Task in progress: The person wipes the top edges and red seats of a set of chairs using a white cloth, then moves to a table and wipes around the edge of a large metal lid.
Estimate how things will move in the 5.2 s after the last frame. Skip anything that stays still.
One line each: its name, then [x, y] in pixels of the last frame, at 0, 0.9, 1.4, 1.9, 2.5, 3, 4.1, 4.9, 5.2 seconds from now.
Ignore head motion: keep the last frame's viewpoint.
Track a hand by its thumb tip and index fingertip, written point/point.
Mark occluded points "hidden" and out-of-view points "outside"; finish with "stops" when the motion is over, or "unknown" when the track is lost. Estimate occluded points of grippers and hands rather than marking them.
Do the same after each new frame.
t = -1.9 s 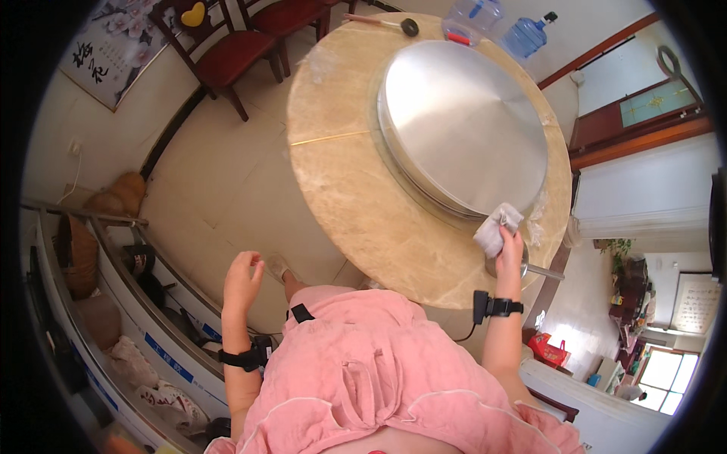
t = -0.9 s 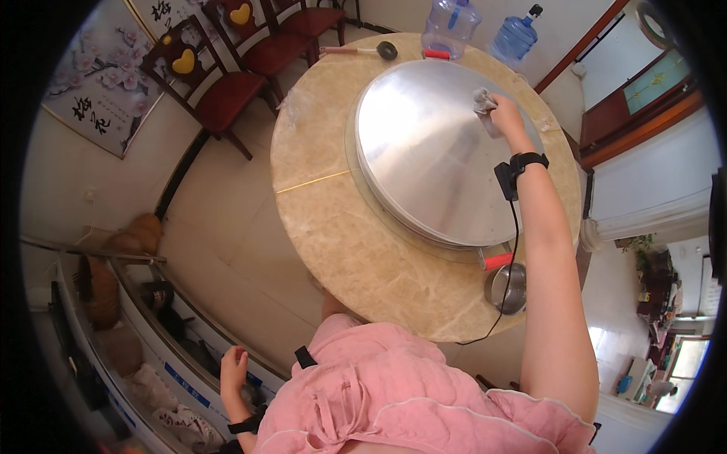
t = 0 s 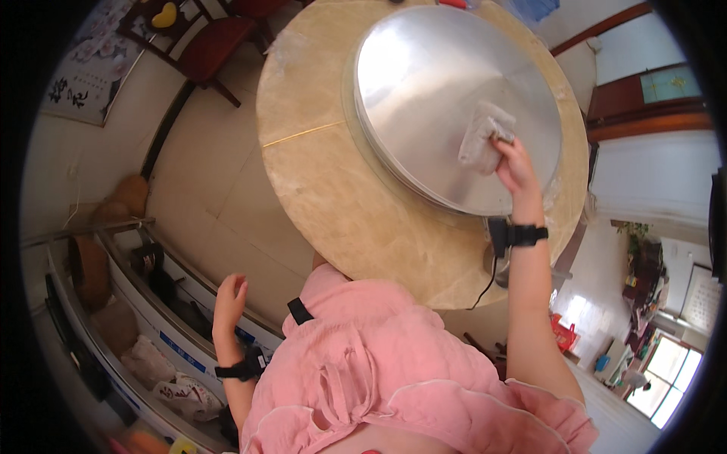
white cloth: [484, 137] [513, 297] [482, 260] [459, 219] [456, 219] [460, 222] [470, 227] [473, 230] [476, 226]
large metal lid with red handles: [458, 110] [461, 118] [457, 115] [457, 113] [458, 118] [458, 122] [469, 116] [478, 119] [477, 114]
left hand: [247, 285]/[243, 279] [419, 176]/[397, 150] [385, 150]/[376, 135] [358, 146]/[379, 125] [360, 167]/[383, 137] [377, 192]/[395, 158] [387, 184]/[404, 153] [427, 211]/[447, 184] [365, 125]/[380, 102]
right hand: [495, 141]/[490, 127] [519, 301]/[521, 284] [488, 259]/[486, 250] [468, 221]/[465, 215] [464, 218]/[464, 214] [468, 220]/[466, 215] [478, 227]/[475, 221] [482, 227]/[479, 222] [485, 225]/[482, 221]

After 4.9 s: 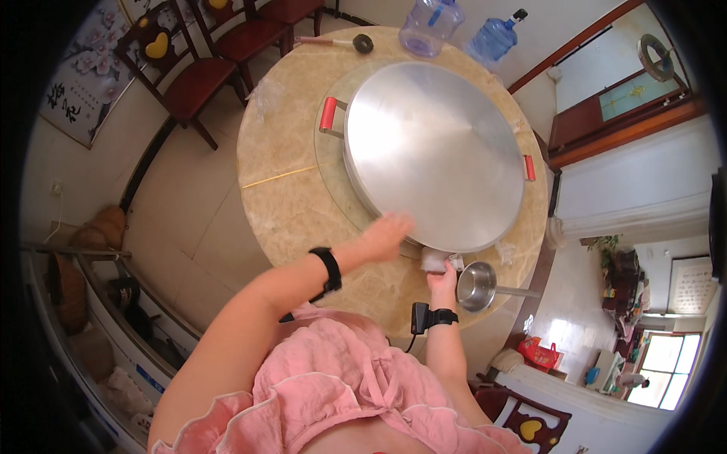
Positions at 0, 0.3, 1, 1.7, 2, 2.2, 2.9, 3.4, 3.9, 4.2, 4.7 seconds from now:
white cloth: [438, 261] [441, 258] [429, 250] [402, 251] [406, 254] [404, 240] [435, 240] [471, 239] [449, 234] [413, 222] [407, 219]
large metal lid with red handles: [434, 157] [433, 153] [438, 154] [442, 147] [443, 145] [442, 143] [437, 143] [434, 140] [429, 135] stops
left hand: [392, 245]/[409, 219] [333, 168]/[345, 148] [353, 215]/[360, 200] [372, 203]/[390, 190] [380, 233]/[396, 220] [415, 272]/[425, 261] [322, 197]/[328, 190] [240, 229]/[236, 209] [196, 250]/[185, 237] [207, 244]/[196, 226] [225, 252]/[217, 231]
right hand: [447, 258]/[444, 253] [450, 256]/[447, 252] [434, 250]/[432, 246] [408, 250]/[410, 242] [410, 257]/[411, 250] [407, 260]/[407, 249] [437, 242]/[443, 237] [472, 238]/[478, 234] [453, 233]/[460, 230] [416, 223]/[426, 221] [415, 221]/[417, 218]

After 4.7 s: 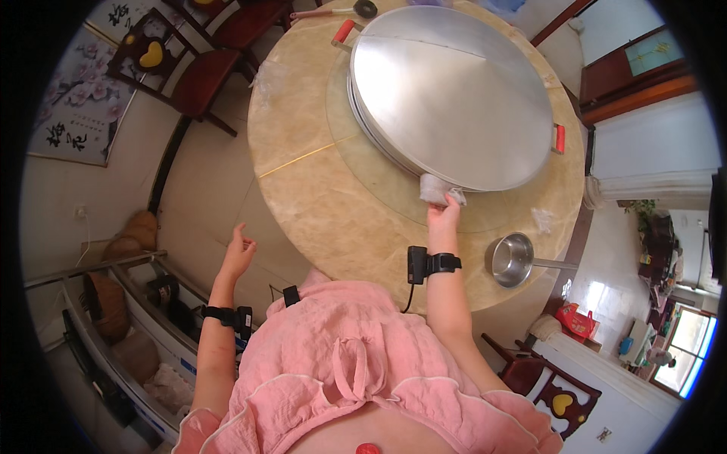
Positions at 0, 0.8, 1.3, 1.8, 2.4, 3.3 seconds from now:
white cloth: [438, 191] [479, 200] [471, 207] [475, 212] [471, 214] [413, 196]
left hand: [253, 244]/[243, 223] [305, 138]/[306, 134] [341, 89]/[329, 81] [338, 121]/[319, 96] [357, 167]/[341, 138] [365, 196]/[363, 169]
right hand: [447, 193]/[449, 188] [485, 199]/[487, 195] [476, 209]/[483, 203] [481, 212]/[481, 208] [477, 213]/[480, 209] [416, 199]/[421, 193]

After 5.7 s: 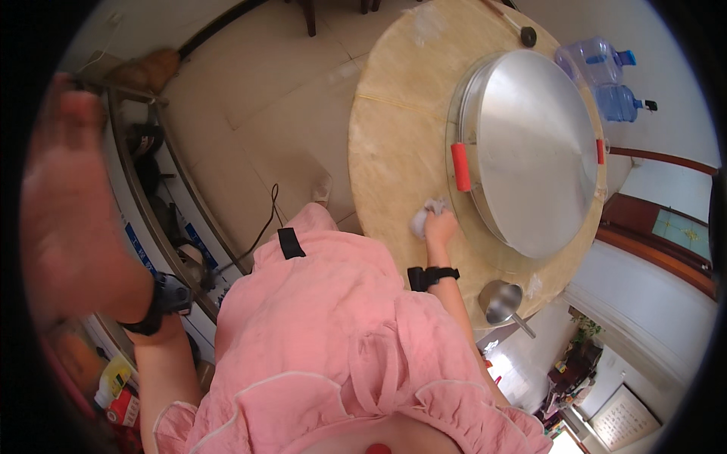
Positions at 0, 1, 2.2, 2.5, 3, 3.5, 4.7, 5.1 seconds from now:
white cloth: [425, 218] [458, 294] [325, 213] [431, 254] [452, 309] [426, 281] [407, 231] [396, 244]
right hand: [430, 211]/[439, 209] [458, 296]/[465, 289] [336, 219]/[333, 213] [435, 258]/[437, 250] [451, 312]/[458, 308] [426, 280]/[432, 277] [414, 219]/[424, 225] [405, 233]/[416, 236]

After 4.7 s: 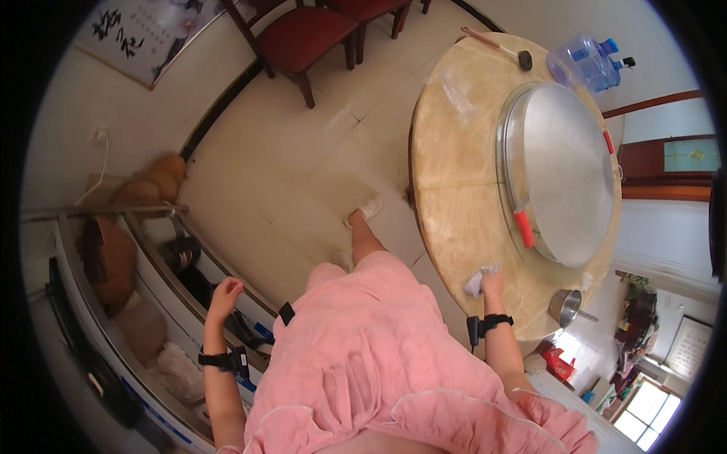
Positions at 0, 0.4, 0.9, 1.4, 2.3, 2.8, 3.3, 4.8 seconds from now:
white cloth: [478, 280] [472, 294] [472, 297] [468, 293] [451, 99] [477, 258] [445, 187] [397, 100]
clear plastic wrap: [458, 95] [458, 95] [464, 92] [445, 78] [192, 219] [209, 144] [230, 143] [216, 174]
left hand: [239, 284]/[239, 286] [329, 151]/[331, 145] [438, 129]/[449, 129] [433, 110]/[443, 108] [192, 249]/[190, 237] [212, 173]/[215, 161] [221, 170]/[220, 157] [214, 196]/[211, 188]
right hand: [482, 269]/[489, 270] [476, 283]/[485, 281] [480, 291]/[485, 293] [477, 287]/[479, 292] [452, 98]/[453, 97] [479, 255]/[483, 253] [451, 182]/[458, 184] [406, 101]/[406, 98]

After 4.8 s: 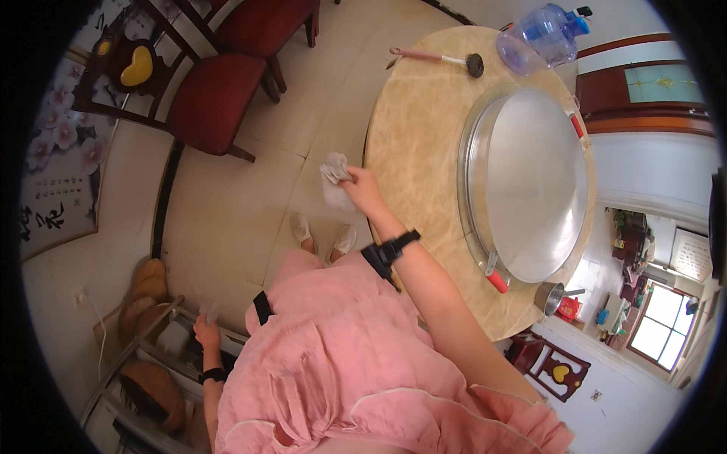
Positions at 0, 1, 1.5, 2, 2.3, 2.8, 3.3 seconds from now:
white cloth: [336, 182] [438, 162] [453, 114] [339, 161] [349, 218] [397, 259] [481, 301]
clear plastic wrap: [206, 310] [220, 336] [234, 350] [209, 328] [174, 337] [164, 338] [211, 349]
left hand: [213, 321]/[205, 313] [227, 348]/[219, 343] [236, 358]/[230, 353] [207, 332]/[203, 329] [183, 352]/[177, 347] [182, 353]/[175, 349] [222, 362]/[218, 357]
right hand: [347, 181]/[345, 174] [439, 148]/[447, 154] [449, 109]/[451, 111] [349, 162]/[349, 162] [351, 212]/[347, 204] [403, 253]/[401, 243] [485, 304]/[489, 292]

